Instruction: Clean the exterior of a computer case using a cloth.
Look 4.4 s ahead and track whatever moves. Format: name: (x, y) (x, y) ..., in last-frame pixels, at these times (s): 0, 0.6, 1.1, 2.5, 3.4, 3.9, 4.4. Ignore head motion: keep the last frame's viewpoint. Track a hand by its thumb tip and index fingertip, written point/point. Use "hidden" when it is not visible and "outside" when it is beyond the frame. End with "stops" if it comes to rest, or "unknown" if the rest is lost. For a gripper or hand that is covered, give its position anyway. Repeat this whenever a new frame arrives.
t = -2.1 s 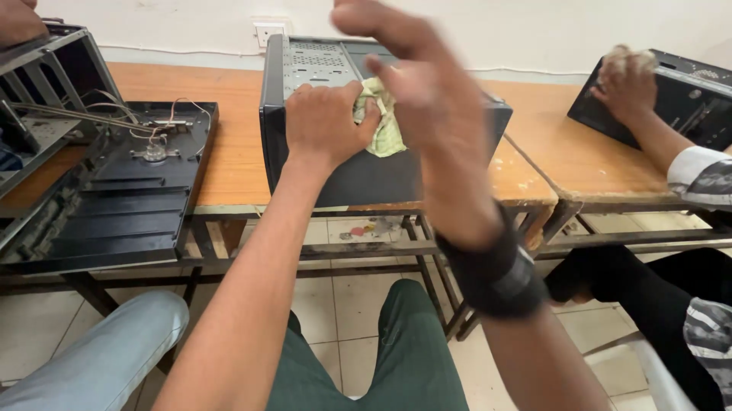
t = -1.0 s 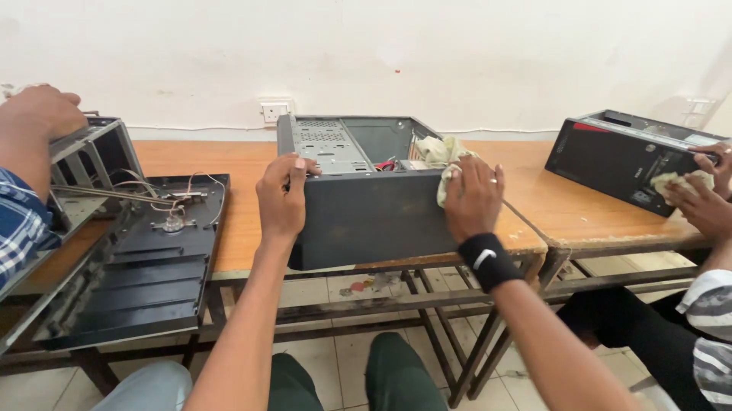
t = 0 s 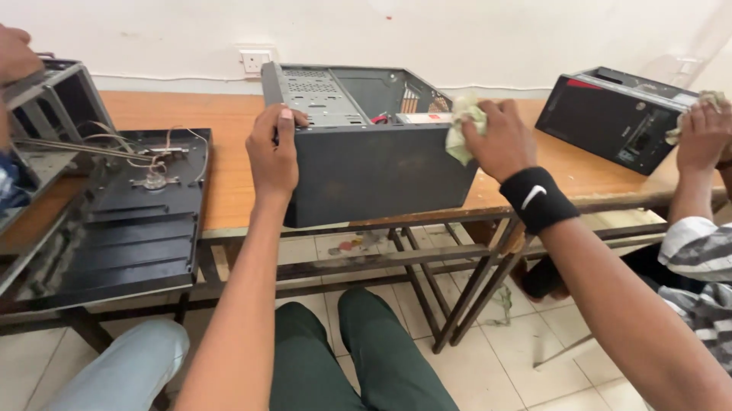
pale green cloth: (464, 126) (293, 121) (282, 192) (440, 157) (449, 134) (453, 137) (444, 125)
left hand: (284, 108)/(300, 123) (263, 102)/(279, 87) (265, 101)/(292, 105) (281, 107)/(295, 120) (281, 112)/(296, 120) (282, 112)/(296, 121) (267, 114)/(285, 124)
right hand: (466, 121)/(479, 112) (288, 149)/(287, 119) (309, 209)/(287, 203) (429, 179)/(431, 141) (434, 132)/(450, 118) (436, 134)/(452, 122) (414, 150)/(434, 115)

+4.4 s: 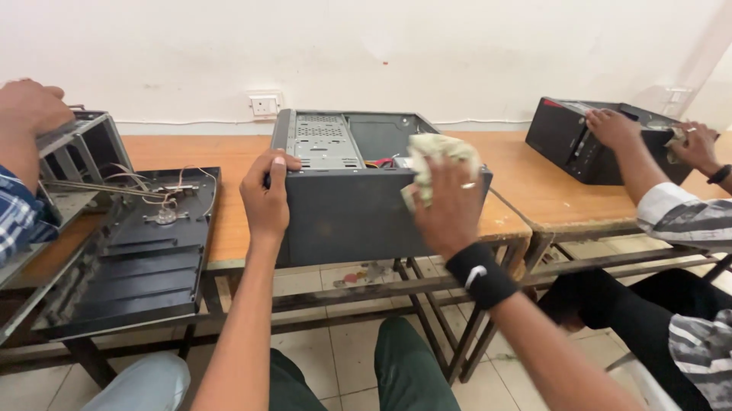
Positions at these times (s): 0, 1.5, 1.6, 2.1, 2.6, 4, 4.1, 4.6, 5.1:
pale green cloth: (441, 163) (465, 239) (460, 241) (476, 157) (436, 213) (353, 199) (380, 205) (414, 185) (305, 178)
left hand: (277, 158)/(294, 165) (276, 158)/(292, 167) (276, 156)/(289, 165) (280, 158)/(296, 167) (275, 156)/(291, 165) (281, 157)/(295, 164) (279, 157)/(295, 164) (278, 156)/(295, 162) (270, 155)/(285, 154)
right hand: (414, 186)/(431, 154) (435, 269)/(449, 235) (428, 269)/(445, 235) (440, 190)/(454, 156) (407, 247)/(414, 213) (345, 241)/(334, 207) (375, 241)/(369, 219) (398, 195)/(408, 184) (305, 203)/(293, 168)

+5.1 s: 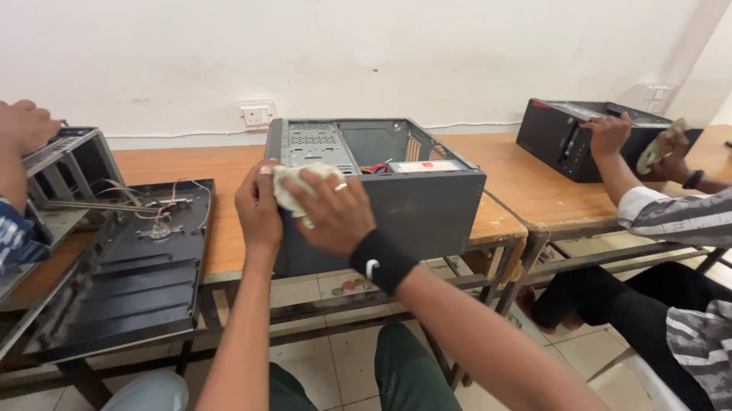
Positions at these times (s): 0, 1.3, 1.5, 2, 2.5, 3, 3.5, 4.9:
pale green cloth: (300, 188) (402, 175) (405, 174) (392, 178) (347, 182) (396, 185) (386, 218) (451, 219)
left hand: (264, 168)/(279, 166) (439, 236)/(428, 230) (442, 239)/(434, 228) (301, 168)/(290, 166) (272, 169)/(289, 168) (272, 172)/(286, 177) stops
right hand: (301, 213)/(287, 180) (383, 186)/(391, 176) (385, 190)/(394, 169) (374, 193)/(382, 175) (338, 202)/(340, 170) (370, 213)/(382, 177) (375, 250)/(369, 220) (449, 257)/(431, 235)

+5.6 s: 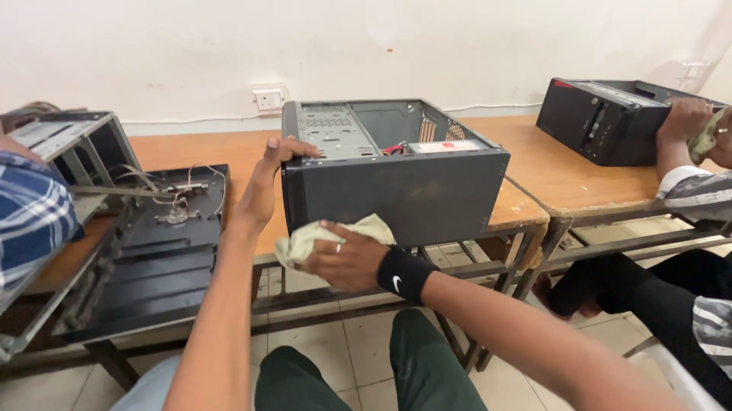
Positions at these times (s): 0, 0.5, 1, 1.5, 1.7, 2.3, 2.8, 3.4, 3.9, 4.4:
dark grey open computer case: (389, 171) (396, 175) (392, 177) (393, 172) (387, 179) (383, 172) (388, 177) (375, 179) (382, 182) (410, 184)
pale green cloth: (326, 240) (336, 196) (477, 151) (502, 173) (494, 141) (440, 137) (438, 150) (434, 153) (468, 157) (466, 163)
left hand: (267, 136)/(312, 157) (283, 141)/(324, 160) (294, 150)/(316, 157) (293, 145)/(316, 155) (312, 147)/(321, 156) (312, 151)/(306, 158) (293, 139)/(295, 145) (406, 151)/(398, 158) (409, 153)/(411, 163) (383, 151)/(387, 158)
right hand: (323, 270)/(297, 259) (316, 233)/(295, 212) (445, 181)/(460, 145) (468, 196)/(490, 165) (469, 136)/(469, 135) (433, 144)/(436, 133) (429, 148)/(437, 149) (433, 160)/(423, 155) (467, 137)/(475, 149) (474, 137)/(475, 155)

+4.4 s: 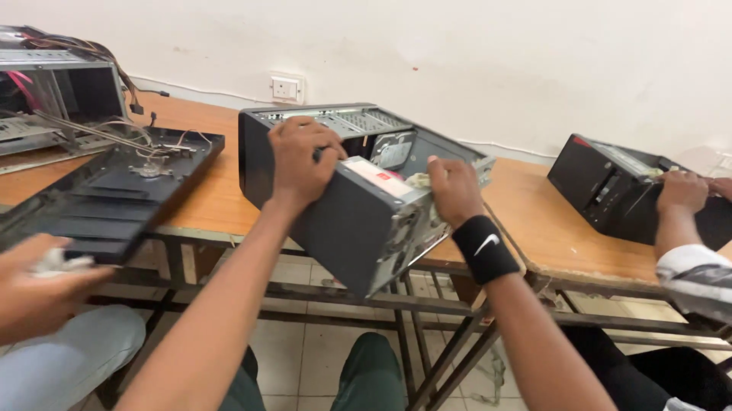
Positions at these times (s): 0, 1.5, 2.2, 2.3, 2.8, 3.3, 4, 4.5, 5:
dark grey open computer case: (360, 188) (353, 178) (358, 187) (362, 187) (367, 189) (358, 181) (377, 186) stops
pale green cloth: (421, 182) (339, 301) (323, 310) (315, 314) (340, 313) (428, 166) (430, 176) (429, 178) (393, 165)
left hand: (335, 149)/(340, 157) (316, 153)/(330, 168) (315, 157)/(332, 170) (316, 159)/(332, 170) (320, 159)/(335, 173) (355, 172)/(344, 186) (341, 186)/(328, 180) (338, 188)/(333, 181) (315, 132)/(330, 165)
right hand: (431, 158)/(434, 177) (341, 274)/(347, 281) (327, 284)/(336, 288) (333, 280)/(337, 288) (354, 271)/(358, 275) (431, 160)/(430, 157) (428, 162)/(439, 180) (429, 162)/(439, 179) (395, 156)/(394, 176)

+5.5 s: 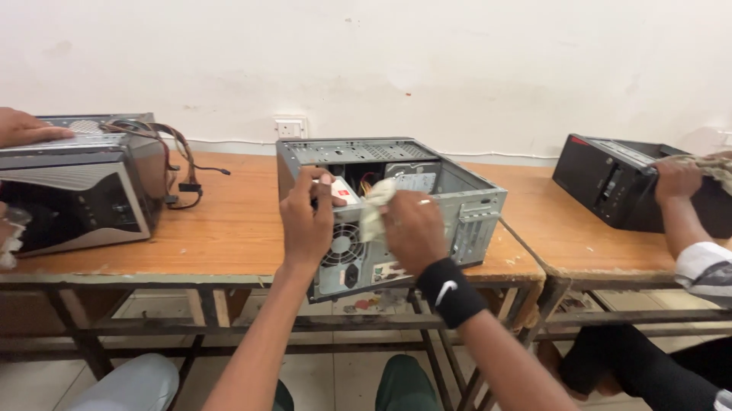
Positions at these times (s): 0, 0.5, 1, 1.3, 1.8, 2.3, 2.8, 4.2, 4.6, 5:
pale green cloth: (375, 208) (454, 188) (338, 195) (391, 207) (425, 196) (345, 202) (469, 190) (482, 191) (422, 217) (465, 195)
left hand: (326, 175)/(330, 179) (325, 183)/(333, 194) (322, 182)/(328, 190) (323, 187)/(324, 185) (323, 194)/(325, 196) stops
right hand: (383, 207)/(387, 208) (464, 183)/(459, 190) (337, 209)/(343, 195) (398, 192)/(405, 206) (432, 184)/(434, 193) (350, 200)/(355, 204) (473, 189)/(471, 192) (472, 198)/(479, 186) (371, 203)/(370, 191) (467, 184)/(467, 181)

